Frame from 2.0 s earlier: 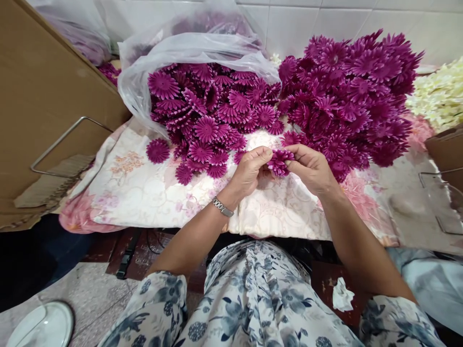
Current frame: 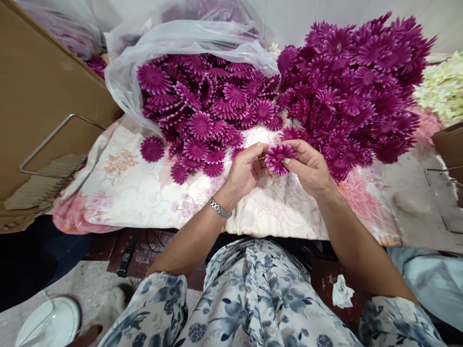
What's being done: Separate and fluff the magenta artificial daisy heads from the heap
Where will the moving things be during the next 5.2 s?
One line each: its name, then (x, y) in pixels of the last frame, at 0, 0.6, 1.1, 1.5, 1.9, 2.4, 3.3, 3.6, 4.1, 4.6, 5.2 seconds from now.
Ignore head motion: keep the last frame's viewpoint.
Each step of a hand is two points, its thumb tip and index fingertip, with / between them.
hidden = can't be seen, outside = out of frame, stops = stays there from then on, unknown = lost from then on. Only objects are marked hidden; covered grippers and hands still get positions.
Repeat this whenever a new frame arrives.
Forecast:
stack of magenta daisy heads: (279, 158) (270, 154) (269, 156) (266, 154) (266, 157) (265, 160) (254, 160) (252, 179) (258, 180) stops
magenta daisy head: hidden hidden hidden hidden hidden hidden (285, 154) (279, 157) (274, 158) (275, 162) (278, 158)
left hand: (267, 147)/(270, 152) (265, 146)/(268, 148) (268, 151)/(272, 157) (270, 156)/(275, 148) (265, 154)/(271, 148) (271, 159)/(269, 153) (253, 158)/(255, 153) (275, 153)/(264, 168) (271, 160)/(274, 157) (274, 164)/(273, 163) (275, 161)/(273, 160)
right hand: (282, 161)/(283, 146) (277, 160)/(274, 157) (270, 161)/(270, 156) (271, 157)/(269, 157) (268, 161)/(272, 159) (268, 164)/(272, 161) (285, 154)/(288, 154) (282, 157)/(283, 156) (276, 158)/(280, 145) (277, 156)/(279, 157) (277, 156)/(282, 157)

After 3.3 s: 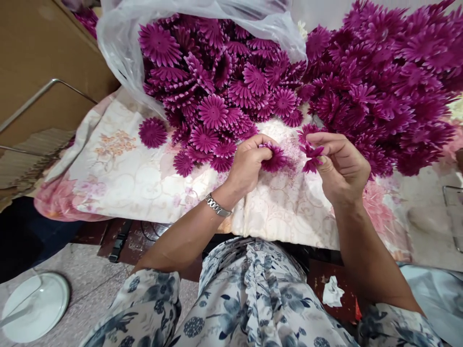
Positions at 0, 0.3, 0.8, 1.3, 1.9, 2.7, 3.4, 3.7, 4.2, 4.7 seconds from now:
stack of magenta daisy heads: (273, 159) (272, 182) (276, 182) (277, 185) (276, 184) (277, 183) (276, 180) (276, 180) (279, 180) (270, 172)
magenta daisy head: (313, 157) (306, 160) (298, 160) (299, 164) (303, 161) (301, 160) (297, 157) (296, 156) (299, 153) (286, 152)
left hand: (272, 157)/(276, 152) (306, 156)/(286, 171) (294, 162)/(297, 159) (297, 166)/(296, 166) (300, 164)/(296, 162) (294, 163)/(286, 167) (293, 161)/(282, 167) (293, 160)/(278, 166) (306, 157)/(288, 163) (280, 149)/(270, 154)
right hand: (314, 157)/(315, 158) (308, 160)/(309, 159) (301, 160)/(308, 146) (304, 159)/(302, 159) (303, 159)/(305, 160) (309, 151)/(306, 161) (312, 149)/(312, 149) (322, 145)/(319, 164) (303, 154)/(315, 174) (298, 161)/(304, 171)

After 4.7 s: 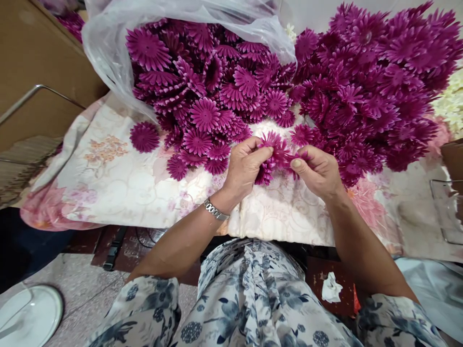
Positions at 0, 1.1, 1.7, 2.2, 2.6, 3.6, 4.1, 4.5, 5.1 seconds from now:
stack of magenta daisy heads: (264, 173) (274, 181) (275, 169) (281, 167) (273, 162) stops
magenta daisy head: (279, 152) (291, 159) (411, 114) hidden hidden hidden hidden hidden hidden
left hand: (272, 150)/(263, 155) (284, 163)/(288, 166) (281, 146)/(283, 153) (284, 158)/(282, 153) (270, 142)/(286, 145) (266, 132)/(291, 147) (269, 140)/(279, 150) (262, 131)/(289, 148) (269, 139)/(281, 150)
right hand: (291, 161)/(297, 171) (289, 161)/(286, 152) (397, 103)/(394, 95) (284, 163)/(290, 164) (286, 158)/(284, 148) (370, 119)/(381, 97) (282, 160)/(278, 162) (385, 109)/(394, 83) (280, 159)/(277, 162)

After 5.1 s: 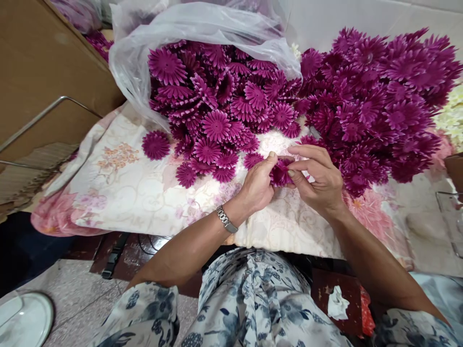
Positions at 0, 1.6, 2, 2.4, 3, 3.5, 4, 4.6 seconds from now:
magenta daisy head: hidden hidden hidden hidden outside (461, 89) hidden hidden
left hand: (278, 150)/(289, 161) (277, 151)/(298, 154) (276, 151)/(292, 157) (279, 155)/(288, 162) (275, 152)/(300, 160) (281, 154)/(303, 163) (278, 155)/(286, 163) (285, 151)/(292, 165)
right hand: (289, 170)/(287, 172) (303, 164)/(306, 157) (283, 178)/(285, 172) (287, 175)/(285, 178) outside outside (280, 176)/(278, 178) (292, 175)/(292, 176)

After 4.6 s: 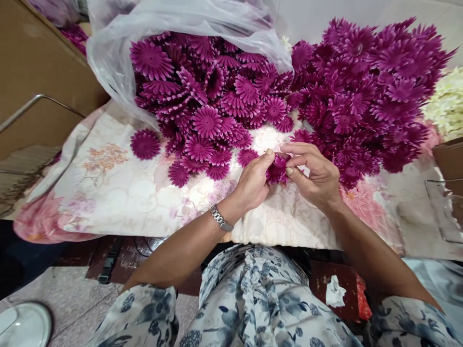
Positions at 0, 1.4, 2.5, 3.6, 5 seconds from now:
left hand: (277, 145)/(285, 159) (297, 168)/(286, 170) (286, 155)/(289, 153) (282, 156)/(284, 162) unknown
right hand: (286, 169)/(285, 170) (301, 155)/(309, 179) (369, 139)/(386, 127) (291, 163)/(280, 151) (332, 144)/(350, 119)

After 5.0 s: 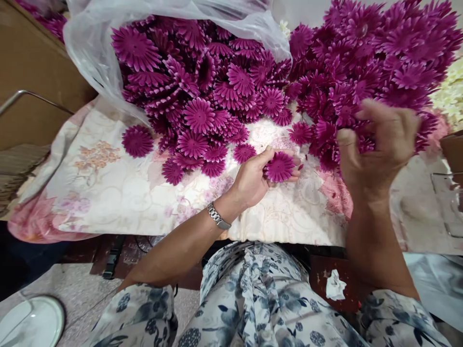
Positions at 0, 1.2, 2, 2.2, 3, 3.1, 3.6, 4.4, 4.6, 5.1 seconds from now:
right hand: (332, 137)/(352, 108) (323, 137)/(340, 108) (283, 162)/(274, 142) (294, 154)/(285, 142) (281, 162)/(275, 151) (285, 161)/(275, 149) (308, 144)/(324, 116) (283, 160)/(286, 152) (284, 158)/(294, 163) (286, 161)/(286, 161)

